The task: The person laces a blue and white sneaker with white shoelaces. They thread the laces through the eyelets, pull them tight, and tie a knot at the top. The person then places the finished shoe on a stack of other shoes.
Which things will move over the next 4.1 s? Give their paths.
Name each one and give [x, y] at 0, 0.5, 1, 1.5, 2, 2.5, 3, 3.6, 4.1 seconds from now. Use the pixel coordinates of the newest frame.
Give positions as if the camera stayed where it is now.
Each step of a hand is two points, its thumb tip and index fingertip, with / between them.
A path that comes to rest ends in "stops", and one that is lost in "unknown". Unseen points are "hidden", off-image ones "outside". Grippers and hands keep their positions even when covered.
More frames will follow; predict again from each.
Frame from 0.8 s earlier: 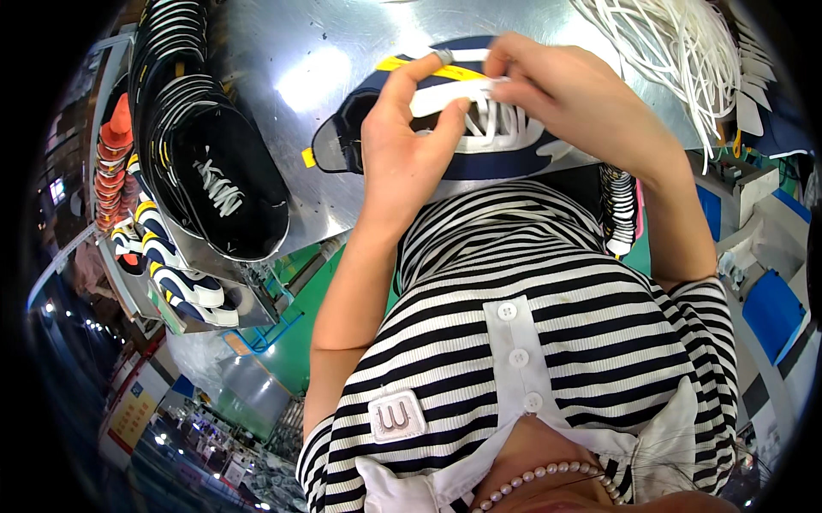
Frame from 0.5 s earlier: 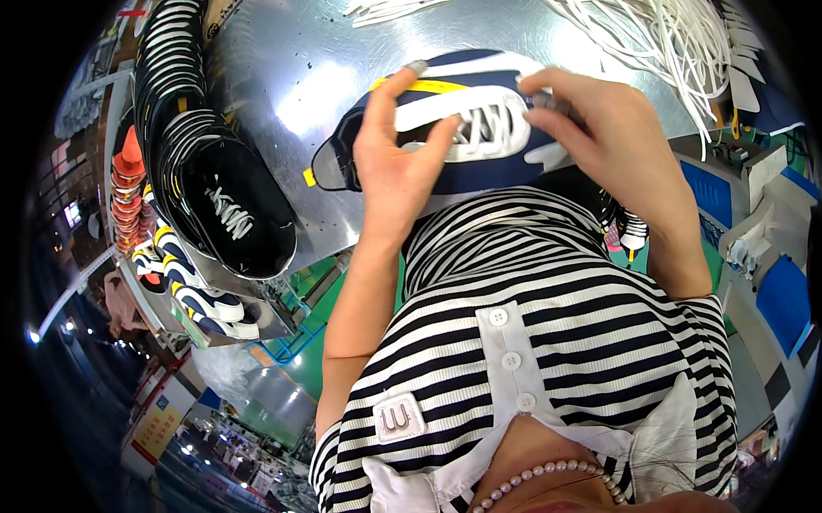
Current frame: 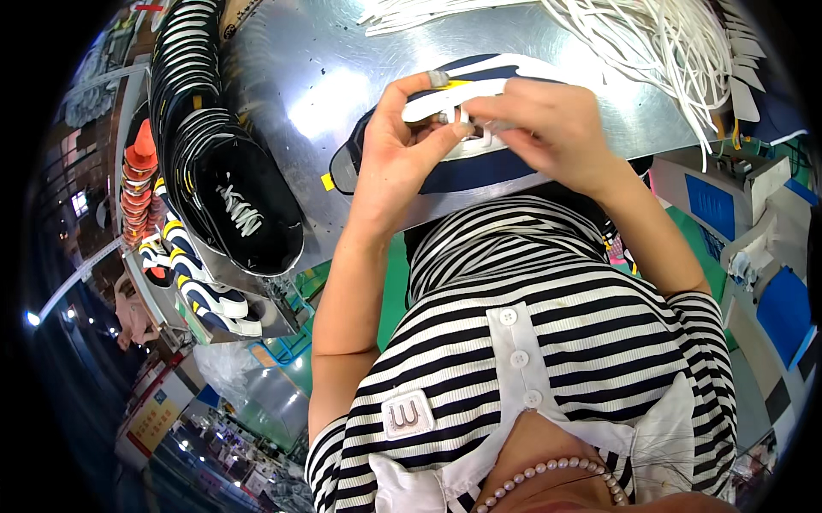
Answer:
blue and white sneaker upper: [460, 126] [453, 95] [453, 103] [451, 104] [455, 97] [457, 117] [461, 124] [461, 121] [446, 129]
white shoelace: [470, 126] [478, 83] [485, 87] [479, 89] [479, 79] [498, 102] [490, 110] [490, 107] [474, 145]
left hand: [463, 128]/[443, 83] [433, 66]/[423, 53] [454, 137]/[440, 118] [473, 126]/[446, 110] [476, 136]/[467, 118] [479, 171]/[462, 160] [462, 145]/[478, 140] [467, 126]/[442, 114] [414, 114]/[430, 87]
right hand: [500, 124]/[471, 108] [466, 149]/[457, 134] [486, 127]/[490, 117] [497, 124]/[505, 114] [478, 116]/[491, 116] [512, 57]/[514, 49] [498, 76]/[501, 68] [510, 81]/[511, 68] [608, 65]/[595, 61]

